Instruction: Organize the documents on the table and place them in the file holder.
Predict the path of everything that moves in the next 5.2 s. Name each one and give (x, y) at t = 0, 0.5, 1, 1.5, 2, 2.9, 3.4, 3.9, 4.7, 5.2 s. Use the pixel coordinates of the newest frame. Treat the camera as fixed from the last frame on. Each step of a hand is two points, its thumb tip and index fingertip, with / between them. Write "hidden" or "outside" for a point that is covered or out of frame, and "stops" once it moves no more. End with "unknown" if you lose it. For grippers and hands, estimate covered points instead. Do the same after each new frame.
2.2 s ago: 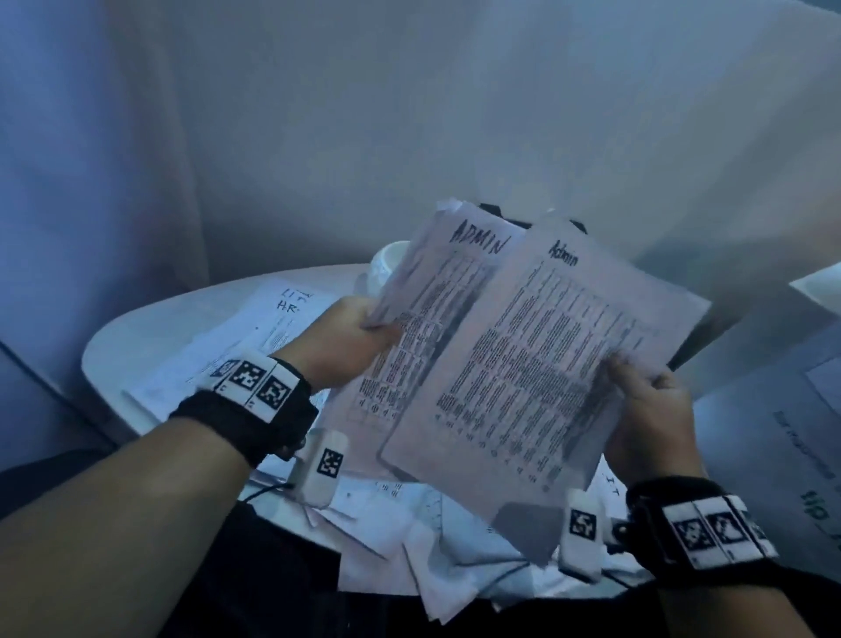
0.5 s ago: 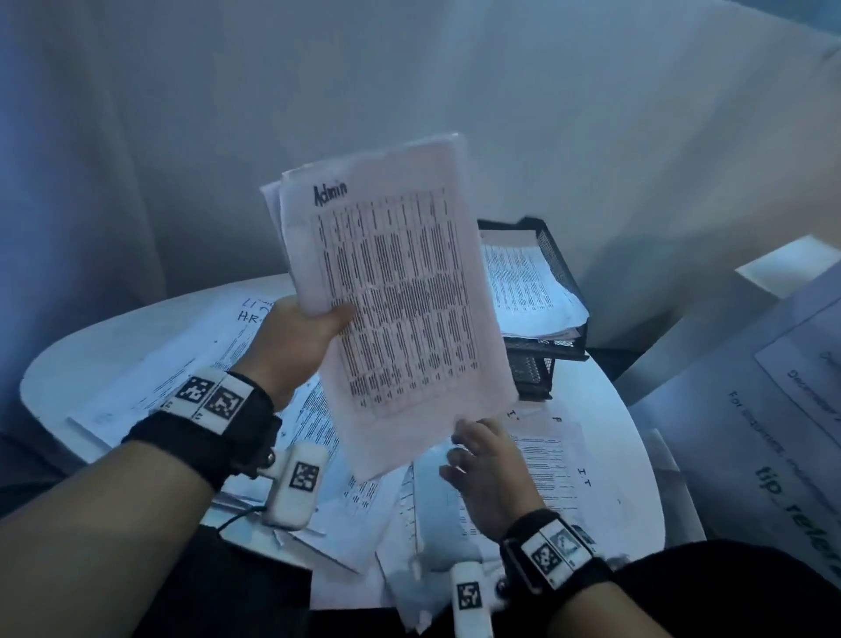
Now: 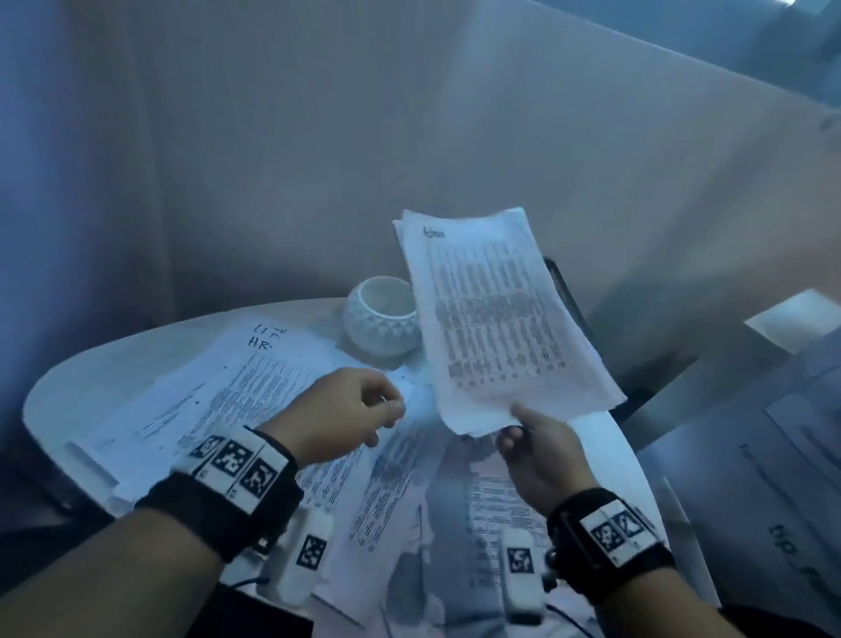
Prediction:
stack of papers marked Admin: (497, 322) (527, 308) (533, 315) stops
printed sheet marked H.R: (388, 506) (388, 506) (388, 506) (388, 506) (384, 478) (487, 422) (475, 433) (468, 438) (549, 470) (585, 477)
printed table sheet marked IT: (499, 526) (499, 526) (499, 526) (499, 526) (499, 526) (499, 526) (519, 533) (518, 532) (579, 496) (610, 480)
left hand: (400, 406)/(399, 415) (403, 450)/(400, 444) (390, 446)/(386, 438) (375, 426)/(375, 417) (369, 418)/(370, 412) (387, 386)/(379, 406) (382, 394)/(367, 413) (380, 398)/(359, 415) (426, 412)/(427, 427) (449, 399)/(441, 387)
right hand: (508, 409)/(508, 407) (535, 357)/(541, 347) (541, 348)/(537, 346) (451, 435)/(460, 442) (434, 450)/(438, 455) (574, 519)/(586, 532) (557, 536)/(604, 509) (555, 541)/(605, 514) (610, 453)/(604, 460) (593, 420)/(585, 422)

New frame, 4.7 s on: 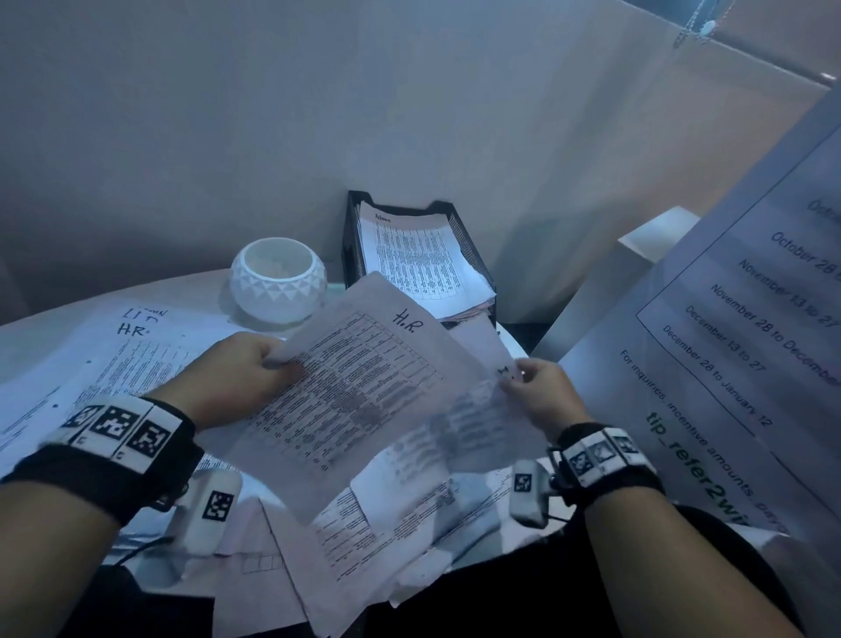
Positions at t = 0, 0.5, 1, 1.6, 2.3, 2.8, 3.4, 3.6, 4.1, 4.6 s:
printed sheet marked H.R: (348, 392) (372, 389) (306, 380) (250, 327) hidden hidden hidden hidden hidden hidden
printed table sheet marked IT: (453, 421) (473, 399) (401, 347) hidden hidden hidden hidden hidden hidden hidden
printed sheet marked IT: (361, 539) (361, 539) (379, 495) (405, 432) (354, 418) (302, 374) (284, 362) (289, 359) (308, 318) hidden
printed sheet marked H.R: hidden hidden hidden hidden hidden (417, 450) (431, 414) (457, 354) (386, 394) (341, 420)
left hand: (305, 369)/(306, 383) (327, 351)/(316, 341) (279, 358)/(278, 359) (213, 307)/(215, 305) (352, 373)/(343, 396) (254, 340)/(247, 359) (233, 338)/(229, 355) (239, 337)/(233, 360) (297, 334)/(289, 369) (306, 374)/(285, 396)
right hand: (503, 379)/(498, 386) (480, 350)/(473, 353) (467, 482)/(488, 451) (488, 343)/(489, 342) (454, 346)/(463, 354) (443, 444)/(471, 429) (479, 336)/(480, 332) (529, 283)/(527, 285) (489, 310)/(479, 307) (466, 367)/(469, 366)

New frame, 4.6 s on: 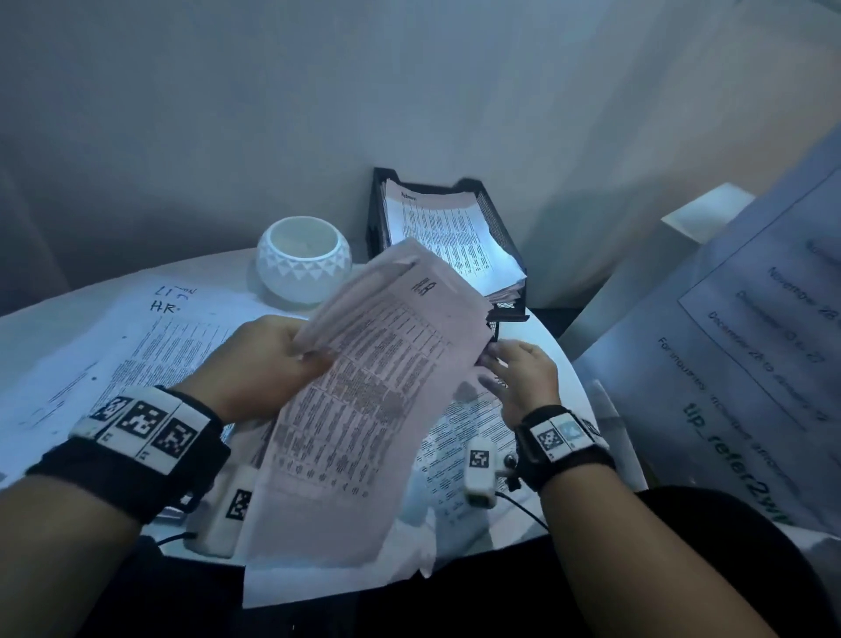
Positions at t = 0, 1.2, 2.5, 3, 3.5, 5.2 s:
printed sheet marked H.R: (368, 401) (319, 336) hidden hidden hidden hidden
printed sheet marked ADMIN: (460, 454) (493, 369) (387, 284) (350, 360) (304, 330) (397, 319)
left hand: (334, 354)/(313, 375) (276, 305)/(265, 327) (335, 304)/(337, 309) (311, 352)/(312, 351) (262, 310)/(262, 316) (210, 383)/(233, 370)
right hand: (495, 352)/(498, 350) (570, 264)/(574, 269) (467, 305)/(458, 295) (422, 365)/(419, 330) (388, 417)/(392, 415) (419, 348)/(413, 349)

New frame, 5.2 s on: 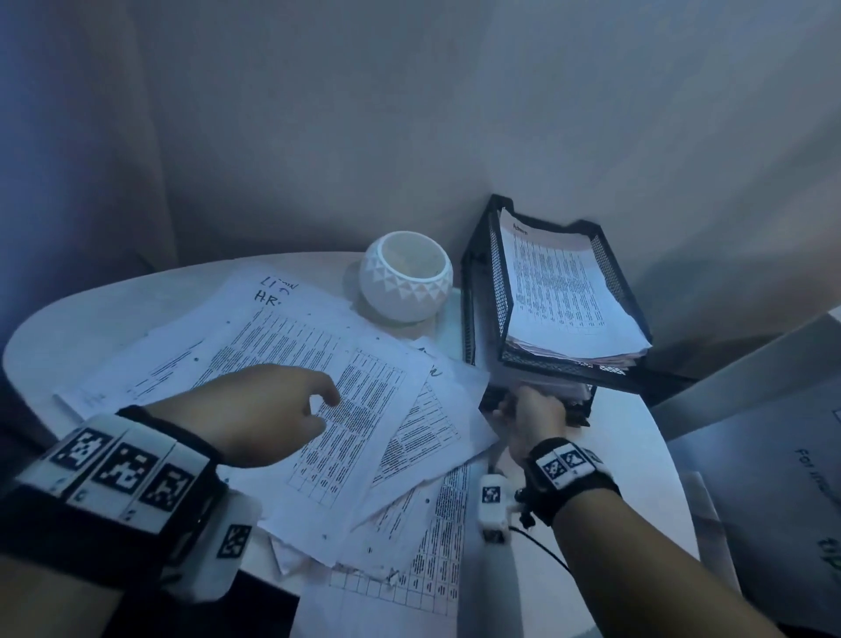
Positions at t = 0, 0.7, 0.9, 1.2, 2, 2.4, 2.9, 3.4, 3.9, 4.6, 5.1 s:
printed sheet marked ADMIN: (532, 381) (530, 409) (530, 409) hidden hidden hidden hidden hidden hidden hidden hidden
punched sheet marked I.T.: hidden (366, 418) (407, 399) (424, 396) (325, 361) (398, 337) (479, 433) hidden hidden hidden hidden
printed papers marked ADMIN: (423, 428) (423, 428) (424, 431) (425, 436) (427, 447) (640, 541) (634, 541) (628, 542) (569, 464) (510, 477) (544, 473)
punched sheet marked HR.: (309, 395) (309, 395) (309, 395) (309, 395) (309, 395) (309, 395) (309, 395) (309, 395) (309, 395) (309, 395) (357, 410)
left hand: (325, 408)/(345, 395) (314, 377)/(327, 359) (336, 375)/(335, 337) (364, 352)/(363, 339) (281, 309)/(271, 326) (352, 309)/(336, 331) (481, 392)/(480, 415) (484, 440)/(486, 436) (428, 400)/(433, 381) (220, 413)/(162, 368) (218, 351)/(217, 360)
right hand: (516, 398)/(508, 398) (415, 401)/(409, 404) (472, 384)/(465, 377) (485, 405)/(477, 392) (523, 402)/(528, 409) (696, 372)/(698, 380) (641, 413)/(642, 400) (601, 435)/(597, 420) (542, 437)/(527, 425) (523, 454)/(510, 436) (528, 444)/(516, 419)

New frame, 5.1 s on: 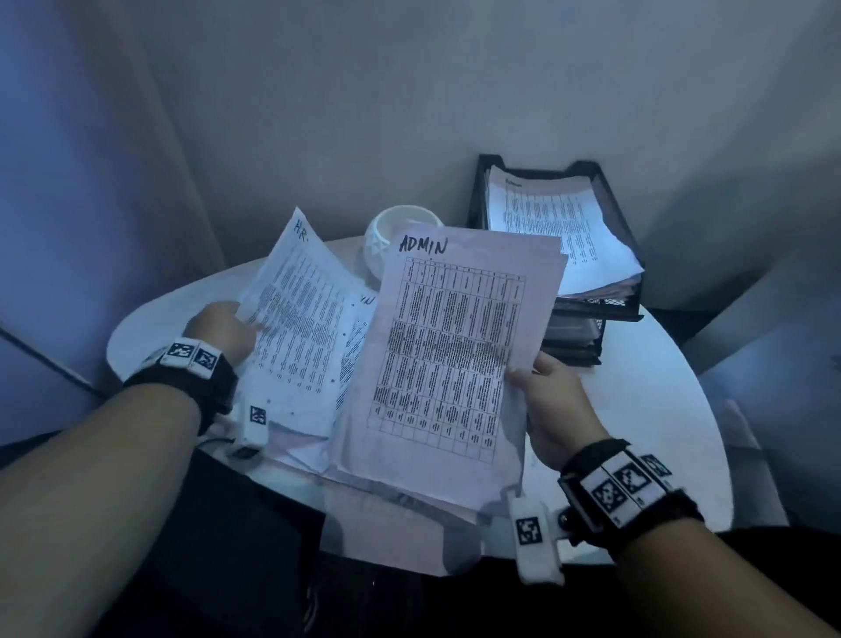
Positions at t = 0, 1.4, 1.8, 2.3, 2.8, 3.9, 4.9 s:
printed papers marked ADMIN: (449, 362) (480, 382) (480, 374) (488, 377) (486, 369) (484, 363) (484, 376)
printed sheet with blue H.R: hidden (265, 341) (321, 344) (373, 375) (360, 369) hidden hidden
printed sheet marked ADMIN: hidden (321, 336) (321, 336) (321, 336) (321, 336) (321, 336) (350, 374)
left hand: (245, 325)/(245, 333) (318, 385)/(279, 351) (332, 358)/(328, 368) (360, 400)/(319, 351) (347, 393)/(313, 351) (400, 373)/(400, 366) (295, 368)/(297, 376)
right hand: (509, 373)/(499, 353) (534, 395)/(524, 377) (539, 393)/(527, 371) (548, 399)/(535, 374) (548, 386)/(537, 363) (544, 388)/(537, 372) (531, 397)/(528, 379)

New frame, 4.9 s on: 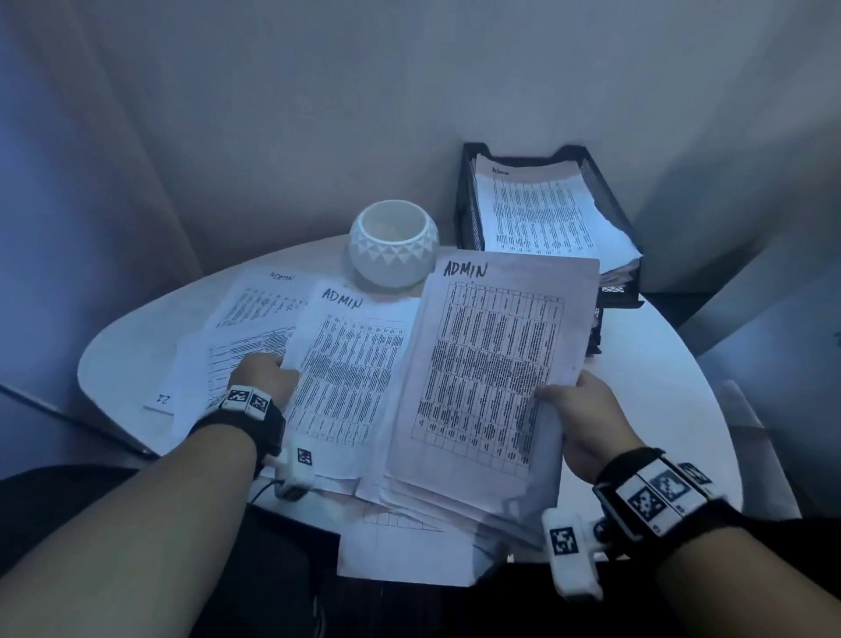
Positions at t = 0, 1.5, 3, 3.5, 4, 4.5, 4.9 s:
printed papers marked ADMIN: (486, 375) (479, 310) (488, 364) (542, 318) (523, 319) stops
left hand: (285, 379)/(288, 388) (397, 344)/(405, 330) (338, 342)/(335, 351) (305, 338)/(304, 337) (272, 323)/(268, 328) stops
right hand: (537, 394)/(532, 376) (551, 345)/(555, 322) (507, 448)/(515, 450) (544, 354)/(546, 343) (524, 335)/(515, 323) (393, 382)/(407, 375) (418, 390)/(409, 384)

